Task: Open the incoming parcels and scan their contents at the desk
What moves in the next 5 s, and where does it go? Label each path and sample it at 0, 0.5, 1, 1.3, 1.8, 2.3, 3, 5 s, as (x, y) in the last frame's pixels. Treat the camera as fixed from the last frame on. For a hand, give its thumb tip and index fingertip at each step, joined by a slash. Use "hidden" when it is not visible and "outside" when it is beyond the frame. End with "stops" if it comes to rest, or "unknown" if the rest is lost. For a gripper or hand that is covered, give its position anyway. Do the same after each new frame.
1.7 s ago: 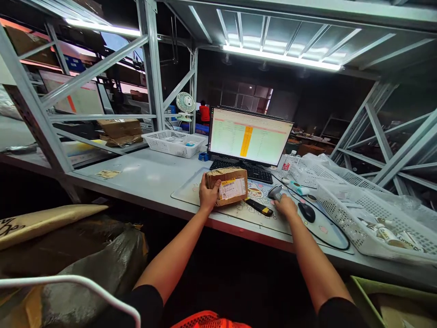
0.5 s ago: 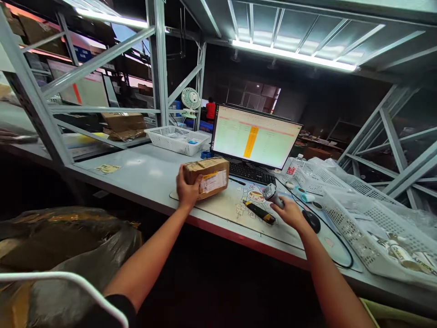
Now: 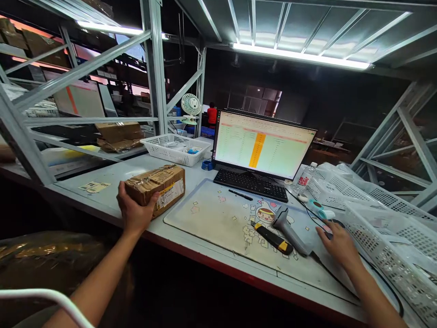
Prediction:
black computer mouse: (329, 231) (328, 239) (329, 239) (329, 240) (329, 240) (321, 235) (321, 235) hidden
left hand: (158, 193)/(121, 181) (219, 180)/(218, 176) (221, 175)/(219, 172) (223, 178)/(220, 176) (222, 180)/(222, 178) (225, 180)/(222, 176) stops
right hand: (316, 228)/(319, 221) (324, 239)/(325, 233) (325, 240)/(326, 236) (325, 240)/(327, 235) (324, 238)/(329, 235) (300, 195)/(302, 194) (239, 183)/(238, 182) unknown

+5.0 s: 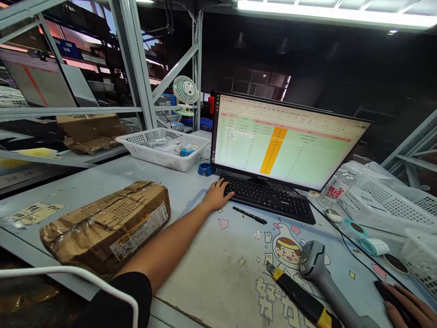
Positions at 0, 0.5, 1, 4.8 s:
worn taped cardboard parcel: (109, 228) (109, 228) (109, 228) (118, 226)
left hand: (232, 192)/(228, 182) (232, 191)/(228, 183) (217, 183)/(217, 179) outside/(45, 308)

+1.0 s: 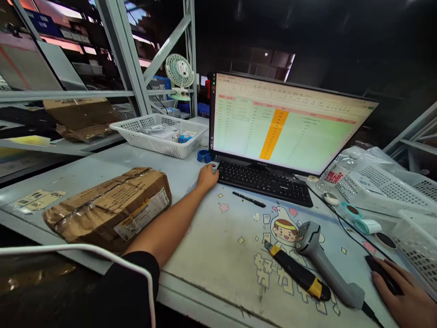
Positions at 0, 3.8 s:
worn taped cardboard parcel: (111, 210) (120, 211)
left hand: (216, 170)/(215, 166) (71, 313)/(53, 281)

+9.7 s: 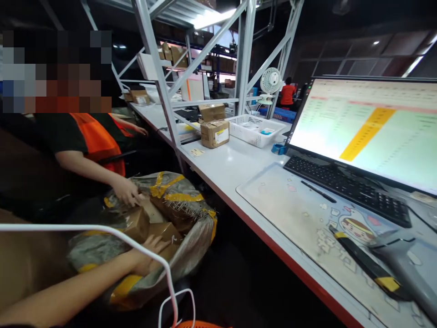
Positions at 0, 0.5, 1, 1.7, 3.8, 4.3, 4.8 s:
brown box with white lettering: (164, 240) (192, 207) (231, 161) (292, 193) (286, 190) (286, 191) (289, 191)

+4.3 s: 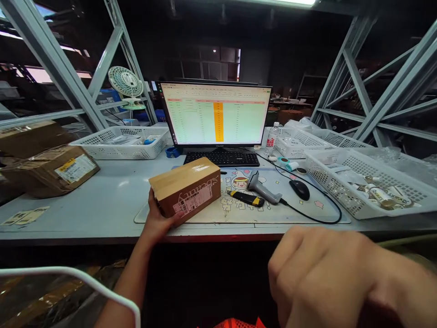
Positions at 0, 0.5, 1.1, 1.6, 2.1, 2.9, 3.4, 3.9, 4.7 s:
gray barcode scanner: (263, 189) (263, 189) (257, 182) (223, 240) (257, 177) hidden hidden (255, 173) (255, 173)
black and yellow utility knife: (246, 198) (246, 198) (246, 198) (246, 198) (246, 198) (246, 198) (246, 198) (246, 192) (241, 186)
left hand: (183, 210)/(151, 187) (184, 211)/(150, 187) (175, 204)/(157, 186) (174, 207)/(156, 186) (176, 208)/(152, 188) (176, 208)/(154, 190) (174, 206)/(152, 187) (173, 213)/(169, 189) (174, 214)/(173, 195)

